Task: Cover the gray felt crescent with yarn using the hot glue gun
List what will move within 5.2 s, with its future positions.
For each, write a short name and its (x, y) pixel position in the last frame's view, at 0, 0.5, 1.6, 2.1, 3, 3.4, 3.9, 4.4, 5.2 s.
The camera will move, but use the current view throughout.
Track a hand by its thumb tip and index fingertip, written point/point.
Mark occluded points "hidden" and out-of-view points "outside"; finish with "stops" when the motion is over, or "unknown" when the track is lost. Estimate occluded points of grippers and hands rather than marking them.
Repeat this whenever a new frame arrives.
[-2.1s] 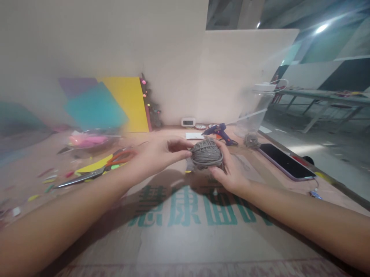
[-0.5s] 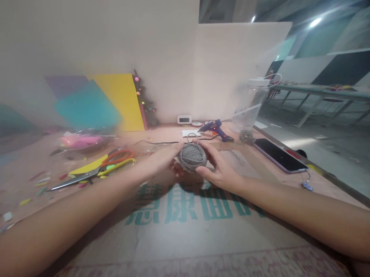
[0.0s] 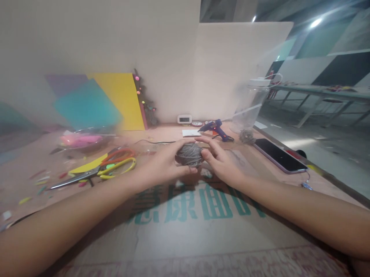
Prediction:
gray yarn ball: (190, 155) (188, 150) (196, 151) (192, 154) (195, 154) (193, 152) (189, 147) (181, 142) (156, 118)
left hand: (198, 169)/(200, 143) (191, 149)/(190, 141) (190, 153)/(191, 139) (182, 143)/(181, 145) (188, 149)/(185, 147) (193, 163)/(196, 139) (186, 147)/(196, 141) (179, 135)/(188, 141) (157, 113)/(168, 119)
right hand: (201, 149)/(195, 140) (197, 157)/(194, 137) (194, 164)/(195, 139) (194, 167)/(193, 141) (202, 145)/(192, 142) (205, 146)/(191, 144) (197, 151)/(194, 136) (202, 147)/(198, 136) (195, 158)/(190, 149)

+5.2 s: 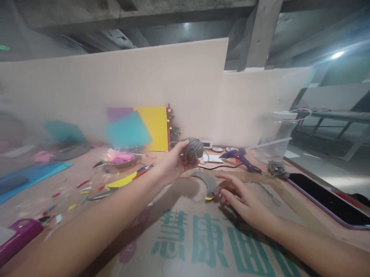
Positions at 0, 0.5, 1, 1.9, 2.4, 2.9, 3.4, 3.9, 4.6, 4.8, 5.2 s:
gray yarn ball: (194, 150) (187, 146) (187, 143) (170, 139) (165, 150) stops
gray yarn-wrapped felt crescent: (208, 180) (208, 180) (208, 180) (208, 180) (208, 180) (208, 180) (211, 183) (210, 190) (211, 192) (213, 190) (213, 179)
left hand: (188, 142)/(197, 148) (181, 138)/(197, 147) (193, 153)/(186, 135) (173, 139)/(171, 137) (171, 150)/(169, 148) unknown
right hand: (222, 190)/(215, 178) (221, 191)/(215, 180) (222, 194)/(214, 182) (221, 194)/(214, 182) (221, 195)/(213, 185) (226, 186)/(219, 179) (220, 196)/(212, 193) (221, 194)/(213, 191) (225, 188)/(215, 182) (223, 187)/(215, 176) (220, 187)/(221, 195)

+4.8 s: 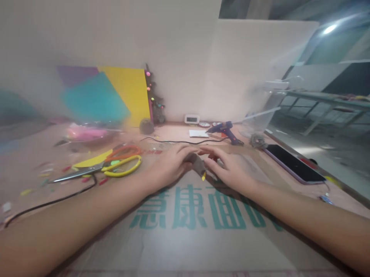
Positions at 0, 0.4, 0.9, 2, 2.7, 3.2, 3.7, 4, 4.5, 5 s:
gray yarn-wrapped felt crescent: (197, 163) (198, 152) (186, 144) (187, 143) (186, 143) (187, 142) (189, 144) (195, 153) (193, 149) (183, 138)
blue hot glue gun: (224, 128) (224, 128) (224, 128) (224, 128) (223, 128) (226, 133) (230, 141) (222, 155) (224, 148) (218, 150)
left hand: (191, 163)/(200, 152) (190, 164)/(198, 157) (194, 155)/(188, 164) (192, 152)/(186, 162) (192, 153)/(187, 161) (192, 153)/(187, 160) (193, 155)/(191, 163) (191, 160)/(194, 161) (193, 156)/(190, 161) (186, 146)/(184, 152)
right hand: (207, 159)/(200, 149) (204, 160)/(205, 167) (204, 161)/(203, 168) (236, 143)/(237, 144) (225, 129)/(226, 131) unknown

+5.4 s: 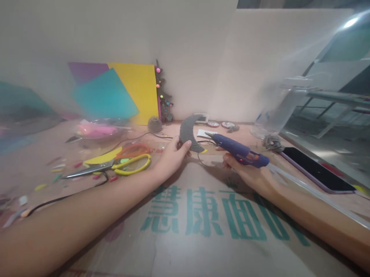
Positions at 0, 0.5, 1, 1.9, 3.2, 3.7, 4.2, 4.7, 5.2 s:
blue hot glue gun: (238, 151) (235, 155) (231, 155) (231, 156) (230, 155) (231, 154) (233, 148) (239, 130) (237, 132)
right hand: (223, 155)/(221, 157) (227, 160)/(228, 162) (223, 161)/(222, 157) (222, 160)/(228, 162) (223, 159)/(227, 160) (222, 158)/(225, 158) (227, 151)/(228, 159) (238, 135)/(239, 137) (241, 138)/(240, 132)

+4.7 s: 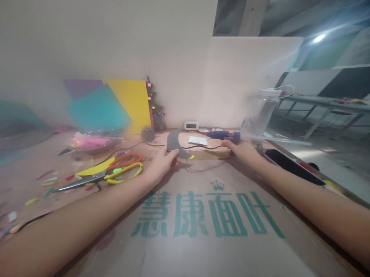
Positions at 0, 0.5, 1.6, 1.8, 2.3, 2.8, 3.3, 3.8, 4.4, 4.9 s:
gray yarn-wrapped felt crescent: (173, 142) (175, 143) (172, 147) (174, 145) (178, 147) stops
left hand: (181, 150)/(178, 153) (182, 151)/(178, 155) (186, 155)/(183, 164) (186, 157)/(183, 160) (185, 159)/(184, 157) (184, 159)/(183, 160) (186, 162)/(186, 160) (185, 159)/(185, 159) (193, 164)/(186, 170) (193, 166)/(185, 173)
right hand: (223, 140)/(225, 143) (228, 143)/(227, 138) (201, 175)/(198, 176) (203, 173)/(199, 174) (209, 157)/(208, 161) (208, 159)/(208, 164) (217, 158)/(207, 151) (206, 161)/(207, 171) (206, 162)/(207, 170) (204, 166)/(200, 168)

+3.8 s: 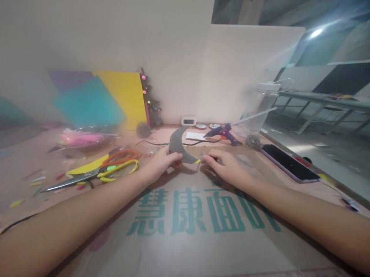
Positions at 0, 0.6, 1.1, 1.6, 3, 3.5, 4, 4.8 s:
left hand: (183, 155)/(182, 155) (190, 160)/(183, 166) (191, 162)/(183, 170) (191, 159)/(182, 169) (192, 161)/(186, 166) (191, 160)/(186, 164) (193, 164)/(190, 161) (189, 155)/(181, 166)
right hand: (204, 157)/(206, 167) (204, 157)/(206, 165) (202, 162)/(198, 164) (207, 158)/(199, 152) (200, 163)/(200, 166) (202, 158)/(201, 156) (200, 164)/(199, 167) (199, 163)/(198, 167)

